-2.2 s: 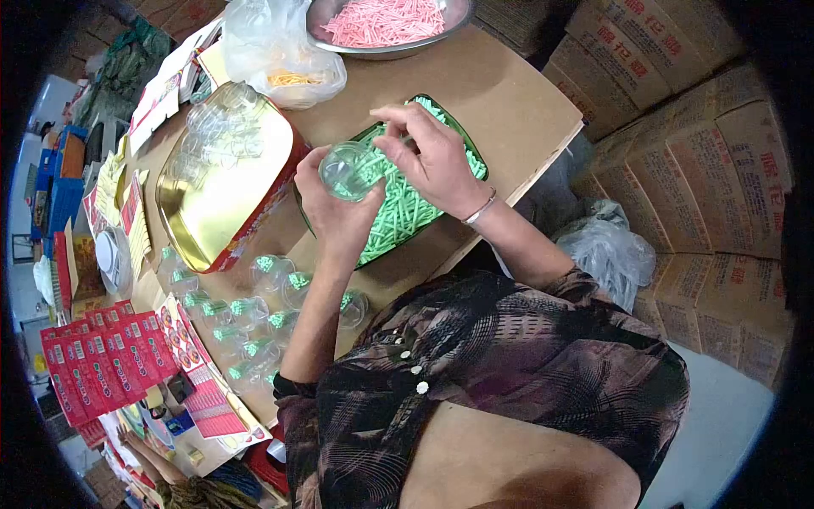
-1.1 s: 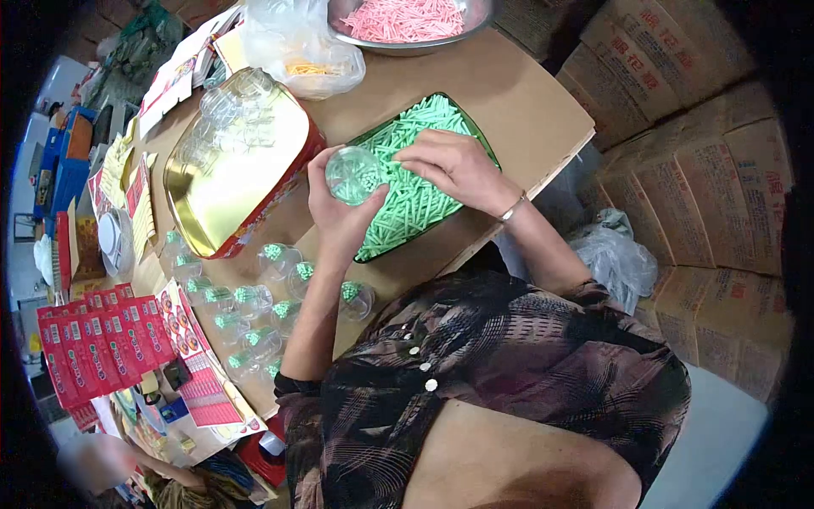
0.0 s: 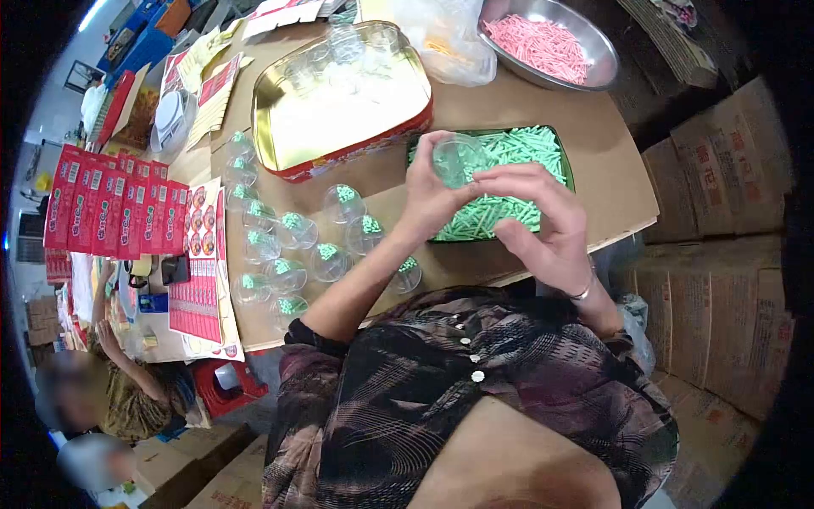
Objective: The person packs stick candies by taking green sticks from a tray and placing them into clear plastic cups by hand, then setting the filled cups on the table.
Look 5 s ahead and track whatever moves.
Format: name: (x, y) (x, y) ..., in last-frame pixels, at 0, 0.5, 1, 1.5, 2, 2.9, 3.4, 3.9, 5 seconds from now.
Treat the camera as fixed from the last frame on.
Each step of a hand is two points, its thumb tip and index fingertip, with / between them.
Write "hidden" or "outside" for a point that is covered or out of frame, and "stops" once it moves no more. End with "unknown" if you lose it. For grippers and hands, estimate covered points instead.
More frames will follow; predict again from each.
clear plastic cup: (458, 160) (446, 162) (446, 165) (207, 203) (218, 261) (223, 256) stops
bunch of green stick candies: (468, 165) (455, 170) (457, 172) (219, 196) (222, 256) stops
left hand: (480, 187)/(453, 140) (465, 188)/(440, 142) (466, 190)/(439, 143) (260, 223)/(230, 199) (223, 259)/(205, 247) (409, 202)/(402, 186) (484, 206)/(461, 179) (480, 197)/(474, 185) (479, 204)/(476, 192)
right hand: (481, 237)/(483, 170) (680, 234)/(658, 84) (645, 106)/outside outside outside (540, 172)/(539, 154) (522, 171)/(525, 151) (497, 161)/(490, 154) (523, 164)/(518, 159)

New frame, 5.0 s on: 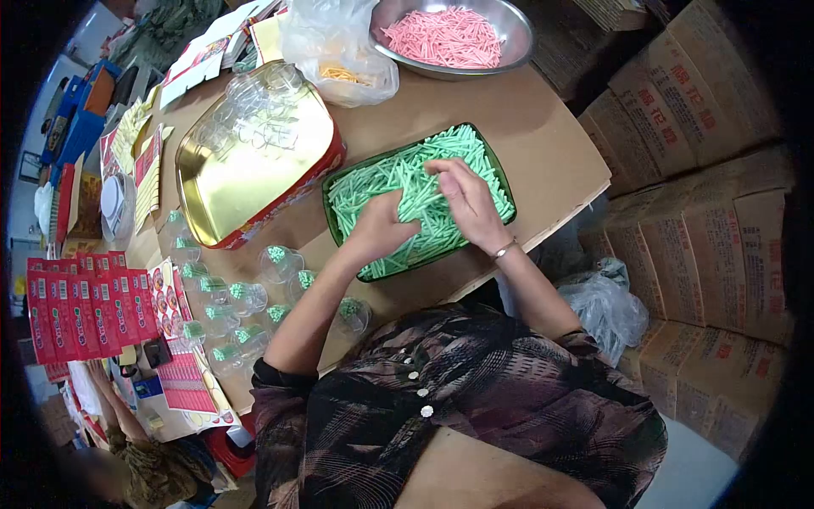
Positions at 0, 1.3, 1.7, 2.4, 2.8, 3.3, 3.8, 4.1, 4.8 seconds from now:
clear plastic cup: hidden hidden hidden hidden hidden (202, 138) (209, 136) (206, 137) (395, 204)
bunch of green stick candies: (417, 199) (410, 179) (417, 176) (403, 174) (431, 152) (524, 144) (516, 143) (517, 140) (437, 192)
left hand: (406, 230)/(402, 218) (397, 178)/(404, 173) (383, 167)/(399, 180) (381, 159)/(394, 178) (408, 143)/(408, 149) (216, 141)/(200, 146) (224, 134)/(199, 139) (230, 139)/(199, 129) (418, 224)/(385, 176)
right hand: (438, 180)/(433, 175) (410, 169)/(421, 177) (407, 168)/(412, 179) (400, 166)/(403, 174) (412, 139)/(417, 150) (511, 135)/(520, 142) (504, 135)/(515, 141) (506, 134)/(517, 142) (410, 171)/(428, 182)

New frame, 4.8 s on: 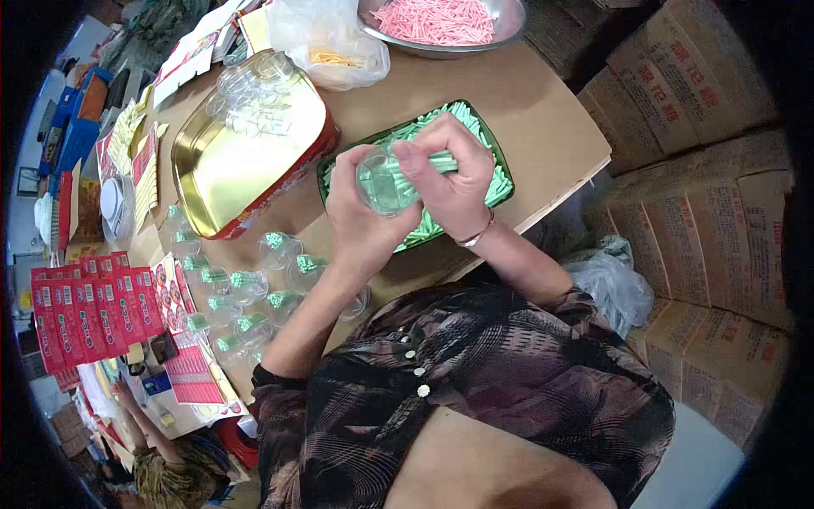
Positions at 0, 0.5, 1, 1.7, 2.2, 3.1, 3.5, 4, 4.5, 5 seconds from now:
clear plastic cup: (387, 182) (382, 181) (380, 185) (390, 185) (392, 182) (371, 174) (374, 173) (360, 173) (286, 203) (301, 226)
bunch of green stick candies: (426, 167) (430, 188) (404, 187) (405, 186) (399, 188) (384, 187) (390, 184) (369, 184) (295, 210) (303, 225)
left hand: (411, 201)/(375, 154) (413, 194)/(372, 149) (409, 194)/(368, 154) (422, 205)/(377, 155) (423, 199)/(376, 153) (408, 188)/(359, 142) (410, 187)/(358, 141) (394, 189)/(343, 149) (308, 215)/(277, 187) (372, 219)/(346, 199)
right hand: (398, 147)/(417, 157) (402, 177)/(422, 182) (403, 184)/(425, 192) (395, 188)/(418, 183) (392, 203)/(422, 196) (437, 124)/(438, 97) (425, 163)/(412, 140) (372, 216)/(357, 149) (394, 181)/(387, 148) (481, 161)/(478, 148)

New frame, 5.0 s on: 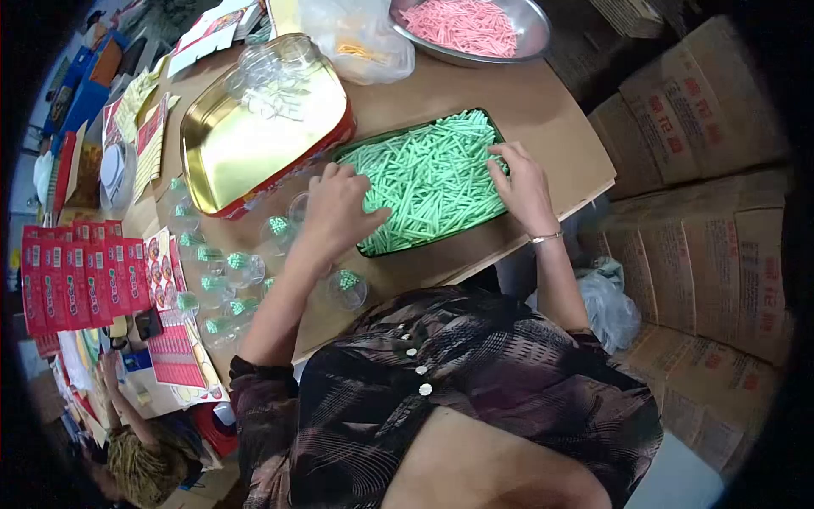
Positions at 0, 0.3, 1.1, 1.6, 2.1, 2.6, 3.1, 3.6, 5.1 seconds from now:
bunch of green stick candies: hidden hidden hidden hidden (412, 171) (422, 160) (419, 169) (443, 154) (541, 158)
left hand: (383, 213)/(359, 191) (436, 179)/(407, 159) (406, 208)/(397, 179) (405, 225)/(395, 185) (406, 190)/(394, 175) (420, 184)/(419, 172) (423, 186)/(413, 161) (436, 168)/(420, 151) (329, 124)/(307, 87)
right hand: (496, 169)/(493, 156) (483, 167)/(481, 150) (448, 157)/(442, 143) (450, 173)/(443, 156) (450, 164)/(444, 148) (444, 157)/(435, 142) (414, 169)/(418, 161) (439, 147)/(442, 155) (528, 146)/(540, 154)

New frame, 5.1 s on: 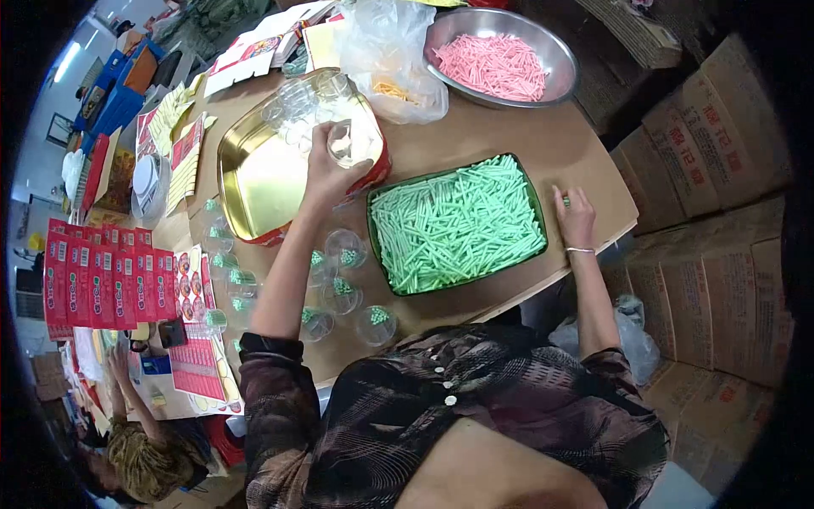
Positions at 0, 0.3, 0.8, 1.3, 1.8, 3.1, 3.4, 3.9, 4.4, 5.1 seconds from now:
clear plastic cup: (348, 143) (419, 191) (458, 230) (456, 230) (455, 235) (429, 223) (432, 223) (292, 192) (188, 268) (214, 287)
bunch of green stick candies: (566, 201) (559, 194) (506, 214) (494, 217) (487, 225) (443, 209) (444, 210) (296, 186) (244, 241) (210, 283)
left hand: (367, 166)/(346, 128) (434, 217)/(414, 167) (472, 253)/(456, 202) (471, 256)/(455, 206) (468, 253)/(451, 203) (451, 241)/(422, 190) (457, 246)/(428, 194) (318, 202)/(276, 178) (202, 271)/(195, 283) (451, 261)/(428, 229)
right hand: (554, 190)/(565, 197) (556, 169)/(559, 186) (491, 195)/(501, 208) (476, 201)/(492, 211) (469, 206)/(486, 214) (506, 231)/(501, 220) (490, 244)/(484, 232) (505, 224)/(502, 215) (508, 218)/(506, 215) (524, 220)/(524, 213)

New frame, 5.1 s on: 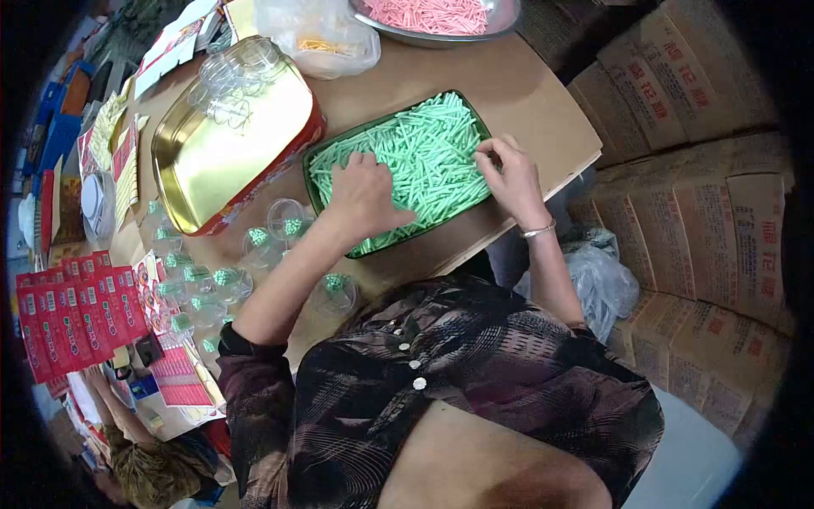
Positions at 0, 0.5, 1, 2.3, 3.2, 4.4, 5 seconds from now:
bunch of green stick candies: hidden hidden (396, 174) (391, 184) (413, 152) (392, 148) (387, 149)
left hand: (402, 213)/(373, 182) (419, 194)/(392, 184) (404, 190)/(389, 179) (412, 168)/(417, 181) (411, 190)/(403, 148) (362, 122)/(368, 148) (369, 125)/(367, 153)
right hand: (476, 158)/(476, 151) (440, 153)/(434, 140) (405, 156)/(392, 153) (391, 202)/(382, 128) (386, 162)/(387, 160) (396, 139)/(390, 141) (416, 136)/(410, 126)

